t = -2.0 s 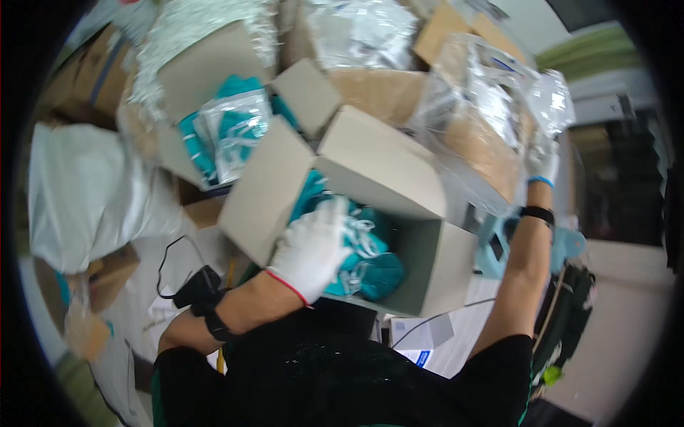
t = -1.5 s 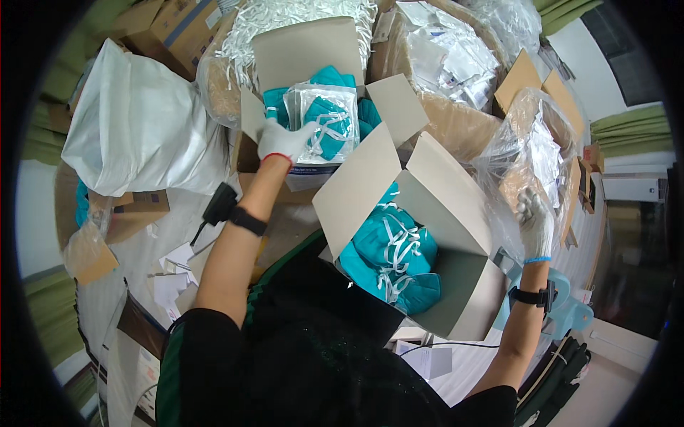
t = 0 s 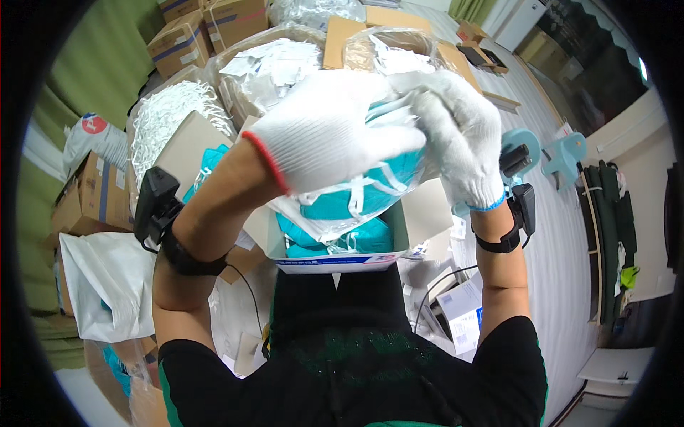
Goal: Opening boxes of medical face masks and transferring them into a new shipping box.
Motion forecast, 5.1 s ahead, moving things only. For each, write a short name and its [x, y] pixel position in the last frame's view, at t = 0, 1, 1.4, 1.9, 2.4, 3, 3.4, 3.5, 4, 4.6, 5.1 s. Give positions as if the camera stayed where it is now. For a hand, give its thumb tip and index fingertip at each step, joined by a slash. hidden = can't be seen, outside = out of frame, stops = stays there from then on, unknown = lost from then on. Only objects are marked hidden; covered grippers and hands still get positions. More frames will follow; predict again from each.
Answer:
stack of clear plastic mask wrappers: [353, 181] [397, 173] [392, 207] [354, 182] [332, 198] [344, 188] [360, 215] [351, 193] [371, 169] [362, 206] [374, 176]
bunch of teal face masks: [355, 187] [375, 216] [382, 226] [353, 181] [332, 198] [344, 188] [365, 220] [356, 194] [374, 172] [359, 210] [365, 178]
left hand: [392, 138]/[396, 107] [415, 194]/[392, 130] [398, 192]/[395, 180] [320, 167]/[319, 151] [297, 173]/[298, 156] [301, 178]/[305, 148] [292, 230]/[290, 217] [285, 228]/[287, 219] [290, 222]/[288, 202] [307, 229]/[308, 223] [319, 228]/[316, 219]
right hand: [410, 105]/[405, 99] [429, 118]/[419, 120] [434, 114]/[441, 128] [420, 149]/[389, 148] [387, 182]/[379, 159] [398, 169]/[398, 166] [403, 166]/[401, 164] [402, 161]/[398, 158] [428, 139]/[426, 141] [404, 153]/[400, 153] [425, 146]/[422, 145]

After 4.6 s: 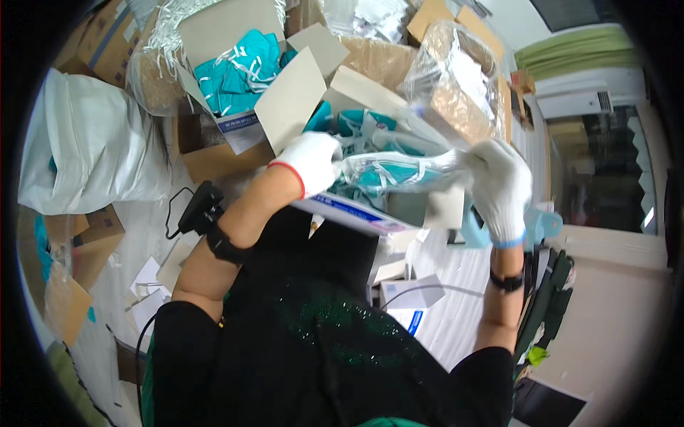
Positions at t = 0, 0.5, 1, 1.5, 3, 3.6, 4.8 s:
stack of clear plastic mask wrappers: [401, 171] [421, 151] [418, 151] [405, 178] [425, 168] [437, 168] [452, 177]
bunch of teal face masks: [393, 173] [413, 148] [405, 149] [387, 176] [423, 165] [433, 164] [441, 173]
left hand: [336, 164]/[336, 158] [349, 170]/[346, 159] [346, 172]/[350, 162] [376, 149]/[370, 144] [386, 163]/[384, 153] [404, 172]/[397, 153] [428, 167]/[427, 154]
right hand: [486, 155]/[483, 153] [493, 158]/[490, 156] [487, 159]/[486, 154] [455, 172]/[455, 168] [469, 175]/[469, 175] [484, 177]/[483, 178] [488, 182]/[484, 183]

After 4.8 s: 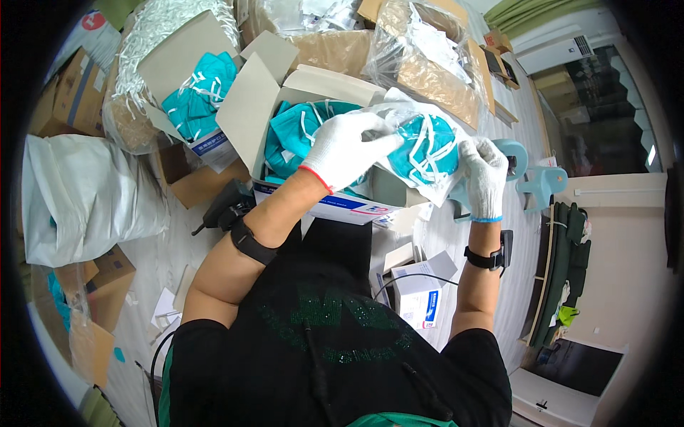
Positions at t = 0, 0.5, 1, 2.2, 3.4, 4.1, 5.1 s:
white cardboard face mask box: [337, 160] [337, 160] [337, 160] [340, 177] [279, 77] [272, 63] [251, 78]
stack of clear plastic mask wrappers: [423, 147] [468, 116] [481, 25] hidden hidden hidden hidden
bunch of teal face masks: [423, 147] [345, 146] [329, 162] [329, 162] hidden hidden hidden
left hand: [390, 142]/[388, 130] [327, 147]/[312, 144] [287, 148]/[291, 146] [277, 152]/[292, 125] [188, 123]/[206, 103] [214, 121]/[246, 117] [219, 123]/[237, 125]
right hand: [465, 144]/[461, 146] [504, 130]/[500, 132] [484, 51]/[475, 52] [400, 166]/[412, 135] outside [169, 26]/[188, 23] [223, 11]/outside

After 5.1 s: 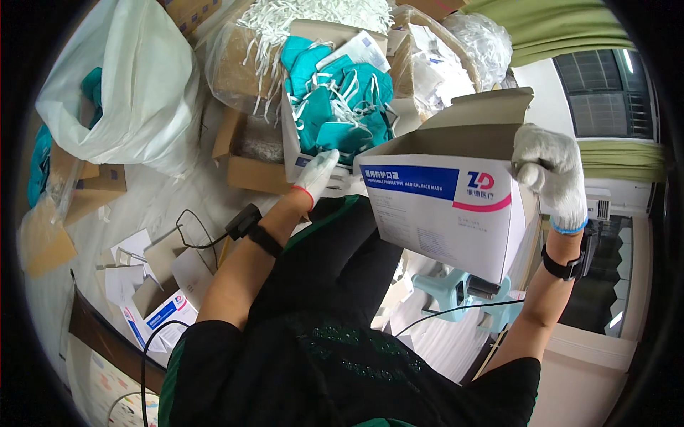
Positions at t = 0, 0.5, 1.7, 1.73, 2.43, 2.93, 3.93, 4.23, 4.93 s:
white cardboard face mask box: [449, 192] [466, 234] [431, 256] stops
printed single mask pouch: hidden hidden [461, 155] [464, 166] [458, 256] [451, 263] [458, 268] [473, 261] [504, 244]
single teal face mask: hidden hidden [461, 163] [464, 174] [454, 261] [447, 268] [456, 272] hidden hidden
left hand: [335, 149]/[340, 157] [340, 151]/[339, 149] [427, 169]/[439, 176] [428, 183]/[440, 189] [469, 239]/[488, 238] [470, 235]/[475, 225] [483, 245]/[475, 241] [481, 282]/[487, 287] [480, 243]/[496, 255]
right hand: [517, 182]/[521, 168] [503, 282]/[515, 269] [435, 298]/[421, 279] [443, 287]/[426, 269] [496, 243]/[490, 241] [486, 245]/[482, 243] [492, 235]/[486, 238] [485, 212]/[480, 214] [505, 258]/[493, 256]

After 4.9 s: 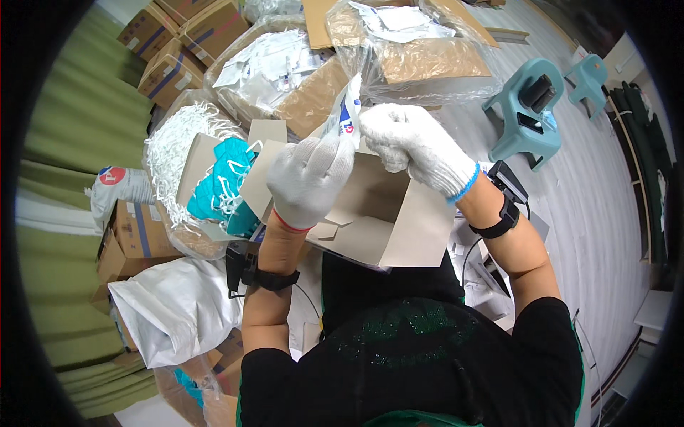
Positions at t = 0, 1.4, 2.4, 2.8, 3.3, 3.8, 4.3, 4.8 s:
printed single mask pouch: [346, 115] [363, 148] [334, 145] [329, 137] [313, 159] [309, 182] [313, 166] [363, 137]
single teal face mask: hidden hidden hidden hidden [309, 176] [313, 195] [333, 185] [352, 151]
left hand: [334, 151]/[350, 138] [370, 163]/[359, 152] [348, 169]/[352, 173] [336, 164]/[345, 165] [266, 172]/[275, 177] [248, 165]/[251, 178] [238, 155]/[242, 155] [293, 149]/[287, 138]
right hand: [365, 120]/[364, 133] [376, 135]/[372, 140] [366, 163]/[364, 165] [378, 143]/[379, 146] [411, 116]/[405, 112] [374, 144]/[376, 130] [349, 162]/[349, 168] [396, 138]/[391, 143]

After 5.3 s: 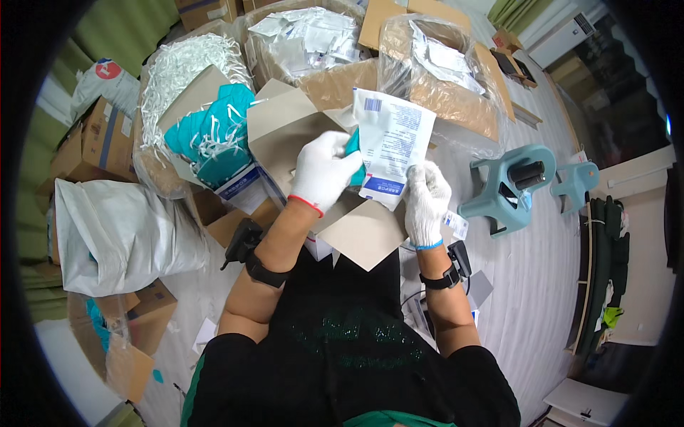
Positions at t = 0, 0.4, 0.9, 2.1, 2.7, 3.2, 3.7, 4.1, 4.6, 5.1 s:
white cardboard face mask box: [337, 192] [337, 192] [342, 165] [328, 182] [309, 190] [296, 191] [302, 183] [310, 198] [309, 192] [331, 176]
printed single mask pouch: [390, 144] [459, 132] [458, 47] hidden hidden hidden hidden hidden hidden hidden
single teal face mask: [357, 158] [351, 161] [316, 182] [315, 168] stops
sealed white and blue mask packet: hidden hidden hidden [407, 174] [399, 176] [411, 176] [425, 176] [439, 176] [414, 205] [406, 213]
left hand: [359, 156]/[357, 144] [324, 149]/[325, 146] [307, 177]/[300, 148] [288, 222]/[288, 232] [287, 193]/[277, 187] [293, 170]/[280, 169] [302, 159]/[288, 158] [283, 183]/[269, 179] [266, 194]/[261, 192] [305, 195]/[297, 186]
right hand: [415, 165]/[409, 166] [467, 153]/[459, 153] [487, 58]/[476, 59] [417, 205]/[419, 205] [400, 190]/[401, 191] [392, 184]/[395, 175] [403, 173]/[404, 172] [432, 192]/[432, 191] [409, 212]/[427, 202] [412, 218]/[420, 216]

